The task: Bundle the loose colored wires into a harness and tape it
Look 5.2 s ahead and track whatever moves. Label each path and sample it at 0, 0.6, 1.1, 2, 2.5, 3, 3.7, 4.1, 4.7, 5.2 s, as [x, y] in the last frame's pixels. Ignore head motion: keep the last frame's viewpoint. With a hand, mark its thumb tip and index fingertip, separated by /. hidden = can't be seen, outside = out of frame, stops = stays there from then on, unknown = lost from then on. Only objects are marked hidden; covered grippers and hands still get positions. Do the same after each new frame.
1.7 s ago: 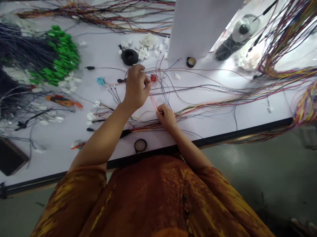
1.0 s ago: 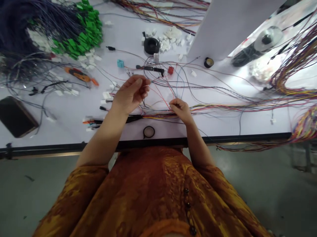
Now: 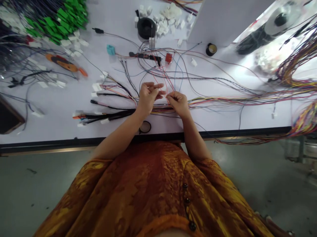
multicolored wire harness: [171, 107] [172, 108] [171, 106] [154, 107] [131, 117] [127, 117] [135, 116] [151, 110] [167, 108] [160, 108]
left hand: [162, 88]/[157, 84] [127, 60]/[127, 65] [81, 29]/[84, 30] [81, 81]/[83, 81] [49, 97]/[63, 94] [47, 108]/[68, 105] [69, 110]/[80, 105] [72, 107]/[84, 110] [136, 111]/[139, 104] [128, 107]/[133, 109]
right hand: [167, 96]/[169, 101] [168, 98]/[170, 102] [168, 99]/[169, 102] [86, 88]/[83, 87] [74, 107]/[81, 110] [80, 110]/[85, 113] [86, 111]/[96, 117] [117, 98]/[119, 104] [151, 104]/[149, 106] [142, 103]/[139, 97]

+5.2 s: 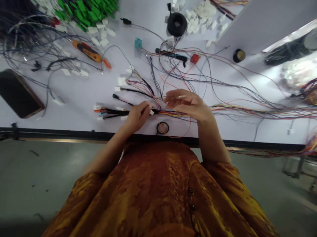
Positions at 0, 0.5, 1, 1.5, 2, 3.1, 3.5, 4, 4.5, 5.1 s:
multicolored wire harness: [186, 113] [181, 113] [184, 114] [193, 113] [189, 114] [195, 110] [195, 109] [194, 110] [195, 111] [197, 113]
left hand: [151, 106]/[154, 109] [133, 101]/[138, 106] [139, 106]/[142, 111] [140, 128]/[138, 132] unknown
right hand: [172, 106]/[167, 99] [151, 109]/[152, 112] [165, 104]/[164, 106] [208, 109]/[207, 107] [205, 108]/[201, 109] [204, 109]/[205, 110] [207, 112]/[208, 109] [202, 108]/[198, 107] [202, 109]/[200, 110] [207, 108]/[209, 102]

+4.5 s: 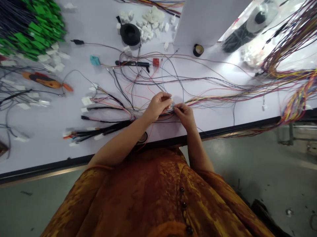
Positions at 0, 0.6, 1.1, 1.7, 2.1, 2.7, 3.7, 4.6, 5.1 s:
multicolored wire harness: [167, 112] [160, 117] [143, 130] [140, 133] [144, 129] [143, 130] [141, 129] [154, 120] [156, 116]
left hand: [172, 100]/[171, 98] [62, 21]/[63, 31] [102, 173]/[103, 173] [123, 166]/[126, 159] [98, 172]/[103, 167] [97, 164]/[99, 162] [99, 164]/[99, 161] [75, 131]/[75, 126] [87, 102]/[84, 92]
right hand: [174, 108]/[174, 110] [177, 107]/[178, 101] [92, 161]/[88, 161] [99, 163]/[104, 163] [104, 162]/[108, 161] [107, 158]/[113, 160] [104, 161]/[112, 162] [139, 111]/[138, 113] [121, 115]/[116, 109]

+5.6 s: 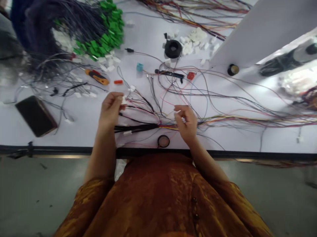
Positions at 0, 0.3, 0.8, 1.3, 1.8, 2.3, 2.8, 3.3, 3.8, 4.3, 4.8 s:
multicolored wire harness: [186, 124] [189, 126] [191, 126] [192, 126] [188, 125] [182, 131] [177, 126] [180, 125] stops
left hand: [123, 97]/[124, 97] [133, 106]/[134, 102] [180, 103]/[179, 102] [195, 103]/[190, 104] [148, 50]/[155, 47] unknown
right hand: [176, 114]/[175, 110] [202, 115]/[199, 114] [194, 115]/[191, 112] [191, 116]/[190, 119] [193, 115]/[194, 117] [129, 78]/[129, 85] [131, 108]/[133, 110] [141, 107]/[140, 109] [141, 103]/[143, 106] [140, 104]/[142, 107] [139, 105]/[140, 109]

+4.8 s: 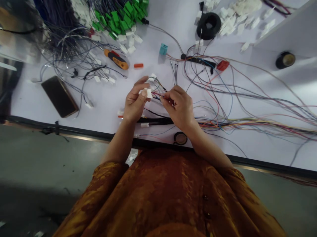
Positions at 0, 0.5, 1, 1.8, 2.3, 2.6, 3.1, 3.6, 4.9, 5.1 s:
multicolored wire harness: [206, 124] [204, 124] [205, 124] [205, 124] [205, 125] [203, 125] [202, 124] [203, 124] [210, 128] [210, 129]
right hand: [162, 98]/[162, 101] [158, 96]/[158, 101] [156, 100]/[154, 103] [161, 102]/[160, 108] [158, 99]/[159, 107] [158, 101]/[158, 107] [157, 101]/[156, 106] [157, 101]/[157, 107] [172, 109]/[172, 112] [179, 107]/[176, 109]

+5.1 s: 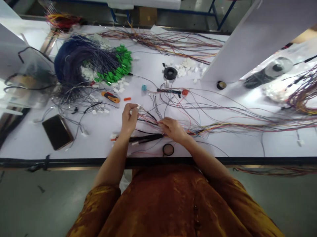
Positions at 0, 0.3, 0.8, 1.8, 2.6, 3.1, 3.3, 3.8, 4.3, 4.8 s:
multicolored wire harness: [186, 134] [183, 132] [179, 130] [185, 132] [185, 130] [185, 132] stops
thin wire with black connector: [130, 74] [130, 74] [136, 67] [134, 113] [136, 111] [136, 110] [137, 110] [139, 112] [137, 111] [139, 110]
short black sleeve: [170, 91] [170, 91] [170, 91] [163, 94] [167, 81] stops
left hand: [138, 107]/[137, 107] [136, 110]/[138, 108] [135, 108]/[138, 111] [138, 113]/[140, 112] [134, 109]/[138, 109] [134, 108]/[137, 110] [134, 109]/[137, 110] [138, 111]/[139, 112] [136, 110]/[137, 109] [138, 110]/[139, 108]
right hand: [159, 122]/[158, 124] [167, 83]/[165, 86] [148, 72]/[144, 74] [165, 89]/[162, 88] [156, 103]/[158, 110] [185, 93]/[185, 90] [182, 96]/[182, 92] [199, 97]/[204, 96] [201, 98]/[200, 95] [193, 84]/[195, 88]

